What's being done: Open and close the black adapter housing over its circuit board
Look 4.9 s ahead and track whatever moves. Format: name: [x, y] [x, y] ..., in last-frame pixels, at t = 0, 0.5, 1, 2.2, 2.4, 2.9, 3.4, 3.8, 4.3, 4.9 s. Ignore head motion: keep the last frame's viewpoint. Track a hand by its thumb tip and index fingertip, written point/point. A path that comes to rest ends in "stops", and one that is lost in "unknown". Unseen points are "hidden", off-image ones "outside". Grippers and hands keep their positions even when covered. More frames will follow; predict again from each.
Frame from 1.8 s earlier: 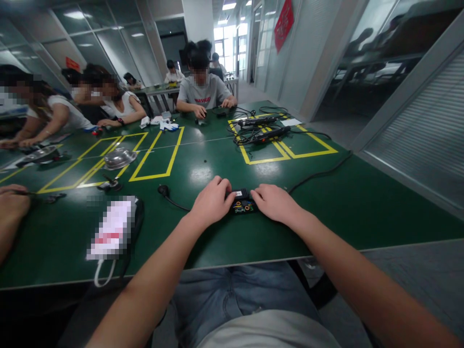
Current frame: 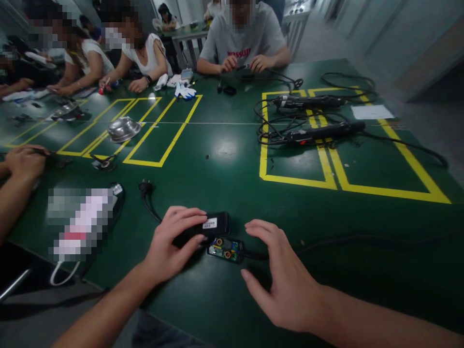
black adapter cover with white label: [207, 225] [221, 248] [223, 245] [218, 220] [219, 221] [219, 221] [219, 221] [224, 241] [224, 247] [225, 228]
left hand: [202, 233]/[209, 221] [207, 254]/[223, 243] [212, 252]/[224, 241] [200, 223]/[207, 222] [205, 238]/[208, 236] [206, 245]/[210, 249] [206, 228]/[215, 224] [223, 248]/[229, 227] [223, 257]/[232, 239] [221, 236]/[225, 223]
right hand: [249, 266]/[244, 234] [241, 262]/[230, 239] [238, 253]/[232, 243] [247, 249]/[242, 254] [247, 248]/[242, 252] [247, 250]/[245, 255] [249, 247]/[246, 253] [247, 256]/[242, 227] [238, 254]/[234, 238] [243, 253]/[241, 232]

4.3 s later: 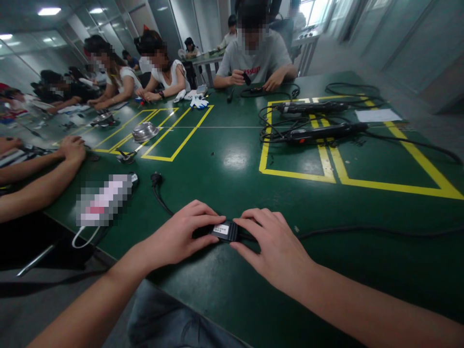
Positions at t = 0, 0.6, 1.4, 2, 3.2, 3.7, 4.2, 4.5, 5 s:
black adapter cover with white label: [220, 230] [223, 213] [227, 211] [227, 211] [221, 231] [220, 230] [224, 208] stops
left hand: [218, 238]/[229, 223] [218, 220]/[223, 209] [206, 228]/[206, 233] [215, 213]/[225, 210] [220, 239]/[229, 227] [218, 239]/[227, 228] [218, 212]/[222, 207] [206, 227]/[210, 223] [203, 228]/[206, 231]
right hand: [234, 240]/[232, 225] [238, 239]/[237, 218] [243, 237]/[241, 240] [244, 237]/[242, 240] [234, 240]/[233, 229] [233, 242]/[230, 228] [241, 240]/[237, 233] [241, 240]/[237, 241] [242, 238]/[238, 239]

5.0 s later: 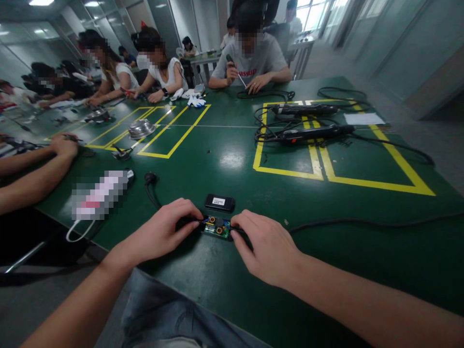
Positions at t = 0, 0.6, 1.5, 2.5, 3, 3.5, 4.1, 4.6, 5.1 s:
black adapter cover with white label: [220, 203] [220, 202] [218, 227] [222, 204] [224, 207] [224, 207] [224, 205] [220, 228] [220, 227]
adapter base with circuit board and cord: [217, 227] [218, 228] [219, 235] [220, 228] [221, 230] [222, 231] [224, 230] [221, 237] [221, 236]
left hand: [198, 222]/[201, 225] [208, 208]/[218, 202] [215, 234]/[225, 223] [213, 211]/[217, 212] [206, 229]/[205, 230] [207, 229]/[206, 232] [226, 212]/[235, 202] [221, 239]/[232, 227] [222, 239]/[230, 217]
right hand: [236, 232]/[232, 233] [238, 231]/[234, 229] [230, 235]/[227, 225] [238, 230]/[235, 234] [239, 231]/[236, 236] [240, 229]/[240, 240] [242, 228]/[239, 238] [235, 234]/[232, 223] [236, 232]/[233, 227]

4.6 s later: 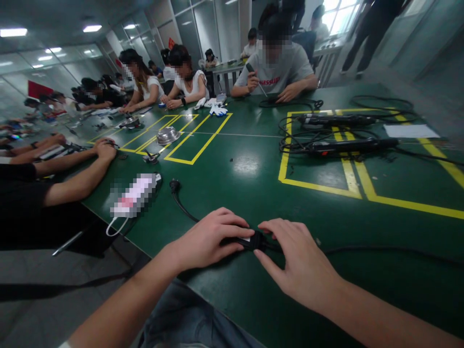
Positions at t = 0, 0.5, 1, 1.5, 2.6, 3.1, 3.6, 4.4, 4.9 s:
black adapter cover with white label: [245, 238] [245, 236] [247, 237] [247, 237] [236, 209] [236, 209] [235, 209] [246, 235] [248, 234]
adapter base with circuit board and cord: [246, 246] [246, 246] [248, 245] [247, 245] [246, 239] [247, 238] [248, 237] [247, 243] [248, 242]
left hand: [246, 249]/[257, 238] [248, 249]/[256, 227] [252, 249]/[257, 234] [251, 249]/[255, 234] [232, 235]/[233, 237] [230, 230]/[232, 235] [228, 211]/[234, 202] [241, 243]/[249, 228] [239, 240]/[244, 223]
right hand: [260, 246]/[257, 234] [261, 244]/[258, 238] [261, 245]/[256, 236] [258, 246]/[254, 236] [266, 242]/[262, 245] [267, 238]/[264, 244] [268, 237]/[261, 235] [260, 245]/[258, 233] [260, 244]/[259, 232]

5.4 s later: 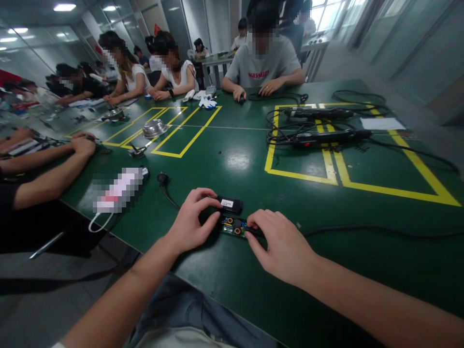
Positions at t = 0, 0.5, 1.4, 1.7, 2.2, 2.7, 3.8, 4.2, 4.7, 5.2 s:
black adapter cover with white label: [228, 204] [228, 204] [228, 204] [229, 203] [235, 226] [235, 225] [231, 204] stops
left hand: [217, 212]/[221, 211] [220, 224]/[220, 227] [216, 206]/[227, 197] [221, 212]/[225, 200] [229, 231]/[234, 219] [231, 234]/[232, 220] [222, 223]/[222, 221] [222, 226]/[222, 229] [218, 225]/[221, 228] [218, 224]/[221, 229]
right hand: [251, 231]/[248, 233] [251, 230]/[249, 232] [254, 226]/[252, 235] [255, 229]/[253, 216] [247, 235]/[246, 225] [244, 235]/[245, 225] [253, 230]/[252, 233] stops

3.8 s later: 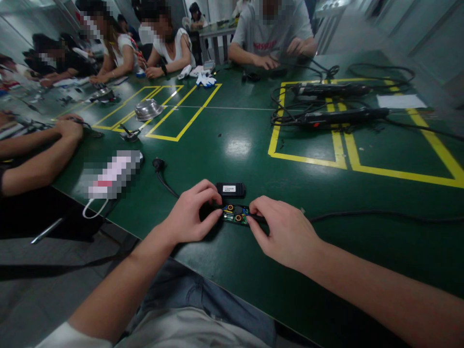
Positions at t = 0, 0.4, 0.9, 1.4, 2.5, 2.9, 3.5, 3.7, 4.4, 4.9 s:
black adapter cover with white label: [231, 189] [231, 189] [231, 189] [231, 189] [229, 187] [229, 205] [235, 211] [235, 213] [229, 194] [222, 190]
adapter base with circuit board and cord: [236, 214] [235, 214] [236, 217] [235, 218] [236, 217] [236, 220] [235, 220] [235, 221] [240, 217] [244, 224]
left hand: [221, 209]/[221, 207] [221, 211]/[221, 215] [217, 211]/[220, 214] [217, 210]/[220, 214] [223, 196]/[233, 189] [225, 214]/[231, 203] [229, 221]/[239, 211] [230, 220]/[240, 211] [227, 201]/[230, 197] [231, 223]/[226, 218]
right hand: [253, 216]/[251, 219] [251, 216]/[251, 218] [257, 211]/[251, 216] [256, 212]/[251, 218] [255, 211]/[247, 215] [256, 219]/[251, 191] [244, 220]/[243, 211] [244, 221]/[243, 211] [254, 221]/[254, 216] [256, 231]/[257, 233]

